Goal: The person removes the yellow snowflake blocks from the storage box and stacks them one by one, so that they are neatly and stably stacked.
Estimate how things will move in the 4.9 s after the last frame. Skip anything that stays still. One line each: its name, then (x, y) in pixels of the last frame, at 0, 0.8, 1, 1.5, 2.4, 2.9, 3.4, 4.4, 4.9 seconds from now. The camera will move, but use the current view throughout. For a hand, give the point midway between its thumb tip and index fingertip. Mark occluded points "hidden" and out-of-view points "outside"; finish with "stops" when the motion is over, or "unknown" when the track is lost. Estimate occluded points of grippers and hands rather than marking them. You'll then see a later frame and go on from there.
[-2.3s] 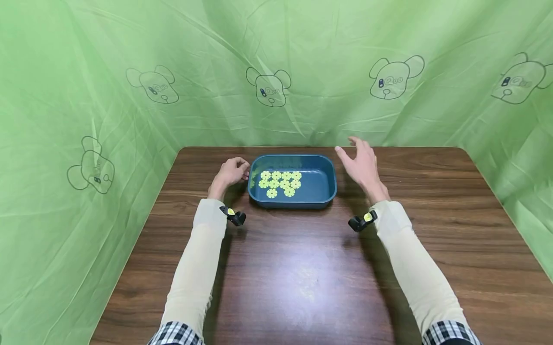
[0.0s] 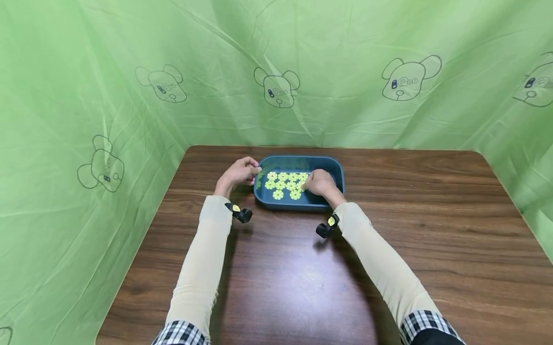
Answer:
yellow snowflake block: (302, 186) (311, 162) (321, 155) (342, 157) (360, 174) (361, 179) stops
right hand: (303, 187) (314, 159) (324, 154) (346, 155) (364, 172) (365, 177) (370, 177) (358, 154) (336, 151)

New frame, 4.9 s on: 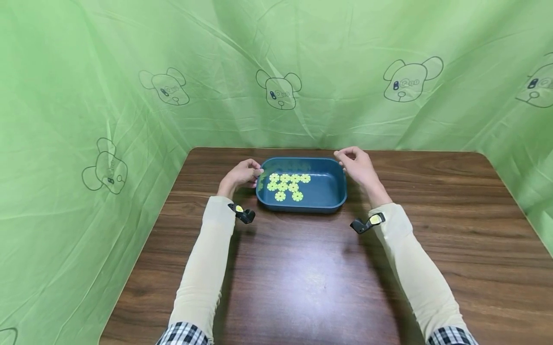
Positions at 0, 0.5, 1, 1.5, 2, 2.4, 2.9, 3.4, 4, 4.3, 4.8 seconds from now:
yellow snowflake block: (306, 178) (306, 178) (306, 178) (306, 178) (306, 178) (305, 182) (304, 182) (308, 174) (321, 162) (332, 160) (347, 163)
right hand: (338, 152) (320, 158) (312, 166) (307, 170) (307, 178) (305, 182) (307, 184) (310, 171) (325, 158) (336, 156) (353, 159)

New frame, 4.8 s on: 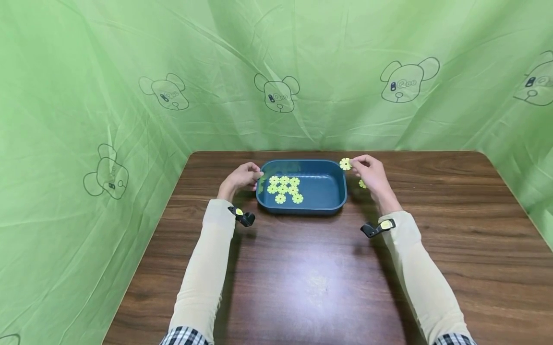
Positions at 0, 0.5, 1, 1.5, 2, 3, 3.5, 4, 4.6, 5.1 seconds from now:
yellow snowflake block: (346, 164) (358, 170) (367, 178) (365, 182) stops
right hand: (352, 160) (365, 167) (373, 176) (374, 180) (373, 180) (376, 175) (372, 164) (356, 157) (325, 165) (307, 177)

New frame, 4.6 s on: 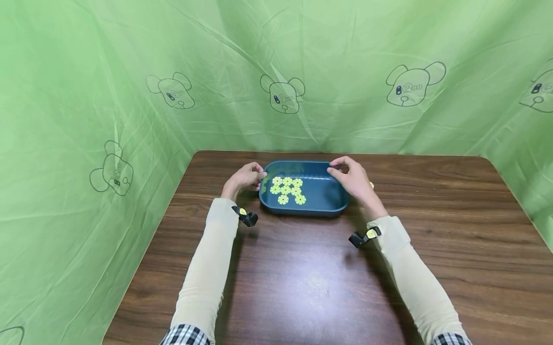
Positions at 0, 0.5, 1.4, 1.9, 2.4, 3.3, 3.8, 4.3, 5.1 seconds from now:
yellow snowflake block: (301, 199) (301, 199) (301, 199) (300, 199) (298, 192) (311, 177) (327, 168) (345, 164) (365, 171)
right hand: (329, 166) (311, 178) (299, 196) (302, 201) (302, 191) (315, 176) (333, 167) (352, 164) (372, 171)

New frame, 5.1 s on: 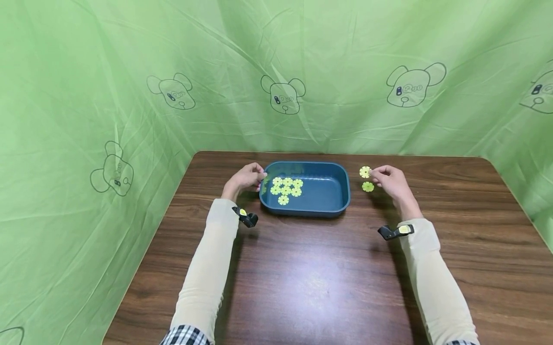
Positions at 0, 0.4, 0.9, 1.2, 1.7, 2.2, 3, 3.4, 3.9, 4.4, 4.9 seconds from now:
yellow snowflake block: (365, 172) (370, 181) (369, 184) stops
right hand: (372, 172) (377, 180) (377, 185) (378, 185) (378, 185) (380, 182) (364, 168) (348, 164) (328, 169) (313, 179) (302, 185)

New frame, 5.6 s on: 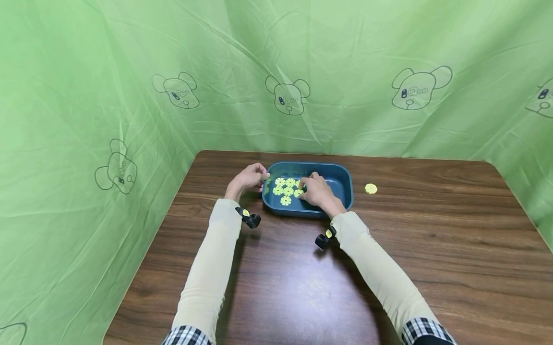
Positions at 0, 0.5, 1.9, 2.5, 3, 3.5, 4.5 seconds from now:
yellow snowflake block: (299, 193) (300, 195) (322, 170) (341, 165) (352, 167) (363, 173) (372, 188)
right hand: (298, 193) (301, 194) (327, 167) (347, 163) (358, 165) (369, 171) (380, 187)

